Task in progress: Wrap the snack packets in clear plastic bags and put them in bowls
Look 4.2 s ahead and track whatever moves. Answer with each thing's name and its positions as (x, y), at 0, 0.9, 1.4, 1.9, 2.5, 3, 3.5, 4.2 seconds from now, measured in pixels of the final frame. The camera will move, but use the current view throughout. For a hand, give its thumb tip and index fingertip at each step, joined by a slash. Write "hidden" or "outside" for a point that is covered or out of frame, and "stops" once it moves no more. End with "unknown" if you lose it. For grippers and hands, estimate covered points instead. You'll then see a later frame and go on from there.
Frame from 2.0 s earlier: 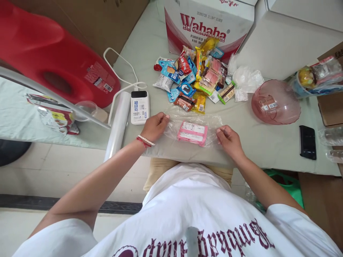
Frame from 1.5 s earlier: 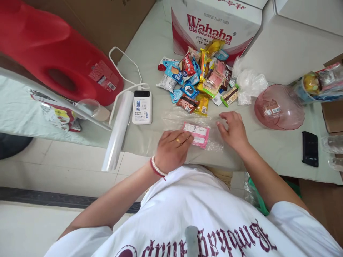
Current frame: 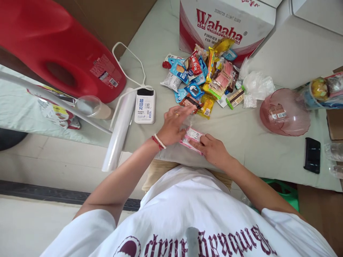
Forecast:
pink snack packet: (192, 140) (192, 139) (195, 140) (191, 137) (194, 138) hidden hidden (280, 126)
clear plastic bag: (192, 138) (192, 139) (199, 142) (192, 138) (194, 138) hidden hidden (280, 126)
left hand: (184, 127)/(194, 108) (180, 133)/(180, 133) (196, 151)/(201, 143) (195, 151)/(201, 146) (191, 147)/(191, 148) (182, 147)/(182, 145) (182, 150)/(187, 148) (183, 150)/(186, 149)
right hand: (201, 147)/(188, 141) (198, 152)/(190, 146) (213, 146)/(214, 139) (199, 134)/(198, 137) (190, 149)/(193, 141) unknown

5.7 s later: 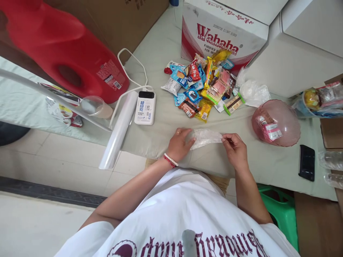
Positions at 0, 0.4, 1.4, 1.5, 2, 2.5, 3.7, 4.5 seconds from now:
clear plastic bag: (206, 138) (211, 132) (194, 134) (195, 138) (196, 135) (193, 144) (199, 148) (195, 143)
left hand: (192, 138)/(192, 133) (201, 142)/(199, 143) (179, 138)/(175, 139) (182, 141)/(178, 142) (183, 145)/(180, 138) (179, 129)/(180, 134) (184, 125)/(182, 125) (180, 146)/(184, 142)
right hand: (223, 138)/(221, 138) (209, 143)/(210, 138) (204, 148)/(205, 148) (202, 147)/(204, 144) (198, 138)/(201, 140) (214, 143)/(216, 146) (222, 131)/(222, 134) (205, 107)/(206, 107)

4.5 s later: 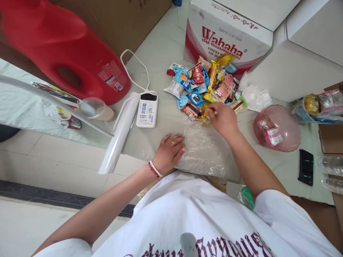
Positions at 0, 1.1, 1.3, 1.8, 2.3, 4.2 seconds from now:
clear plastic bag: (204, 150) (204, 150) (204, 150) (204, 150) (195, 150) (199, 152)
yellow snack packet: (205, 114) (206, 114) (206, 114) (228, 118) (233, 132) (233, 132)
left hand: (183, 150)/(186, 146) (177, 144)/(177, 134) (176, 145)/(179, 138) (168, 152)/(176, 140) (172, 169)/(180, 163) (180, 146)/(185, 137)
right hand: (210, 111)/(210, 111) (213, 117)/(214, 113) (207, 110)/(215, 112) (227, 117)/(231, 111) (214, 174)/(212, 162) (221, 93)/(225, 92)

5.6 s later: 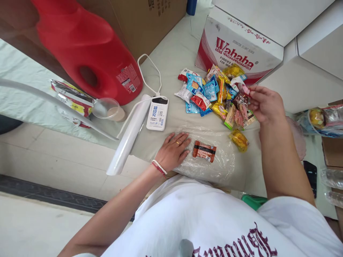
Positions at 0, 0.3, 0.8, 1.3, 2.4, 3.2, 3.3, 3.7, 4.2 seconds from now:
clear plastic bag: (206, 157) (206, 157) (206, 157) (207, 158) (210, 146) (207, 147) (208, 147) (198, 149) (211, 149)
red snack packet: (241, 86) (210, 152) (205, 152) (206, 153) (207, 151) (205, 149) (205, 149) (201, 148) (203, 153)
left hand: (188, 151)/(192, 140) (187, 150)/(191, 138) (179, 177)/(184, 168) (177, 169)/(184, 163) (197, 148)/(201, 147) (192, 139)/(183, 117) (192, 139)/(182, 117) (182, 143)/(184, 139) (204, 150)/(209, 150)
right hand: (246, 92)/(247, 92) (222, 153)/(214, 152) (221, 158)/(214, 155) (229, 179)/(225, 179) (210, 131)/(210, 122) (208, 132)/(207, 131) (209, 133)/(206, 133) (209, 160)/(196, 154) (210, 165)/(195, 159)

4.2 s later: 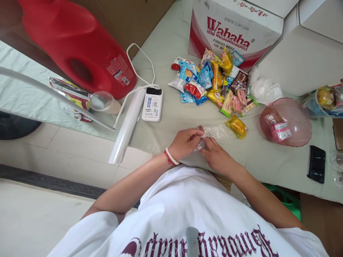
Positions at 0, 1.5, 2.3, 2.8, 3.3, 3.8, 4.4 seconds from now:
clear plastic bag: (206, 136) hidden hidden (289, 116) stops
red snack packet: (200, 141) hidden hidden (289, 116) stops
clear plastic bag: hidden hidden hidden (254, 105) (223, 131) (214, 133) (211, 139)
small folded plastic bag: hidden hidden hidden (248, 106) (205, 133) (175, 109) (175, 109)
left hand: (199, 137)/(204, 137) (186, 143)/(187, 131) (185, 146)/(192, 143) (196, 137)/(196, 136) (199, 134)/(195, 137) (211, 144)/(207, 141) (203, 139)/(197, 142)

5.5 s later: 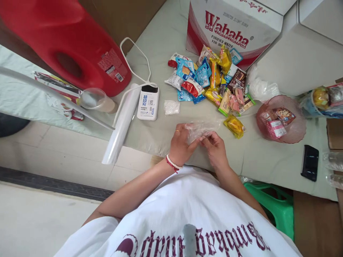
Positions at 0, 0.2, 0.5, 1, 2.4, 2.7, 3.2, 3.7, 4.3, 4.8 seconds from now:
clear plastic bag: (199, 130) (192, 133) (201, 132) (199, 134) (209, 143) (213, 145) (204, 140) (201, 127) (199, 130) (200, 134)
left hand: (201, 137)/(195, 131) (187, 124)/(188, 127) (187, 124)/(183, 133) (183, 125)/(175, 123) (209, 132)/(210, 134) (212, 137)/(212, 139) (181, 111)/(177, 118) unknown
right hand: (200, 137)/(203, 139) (199, 139)/(201, 141) (218, 131)/(219, 132) (209, 134)/(211, 138) (214, 147)/(211, 139) (217, 144)/(218, 135) (229, 130)/(228, 134) (218, 123)/(223, 131) (239, 125)/(238, 131) (228, 124)/(235, 115)

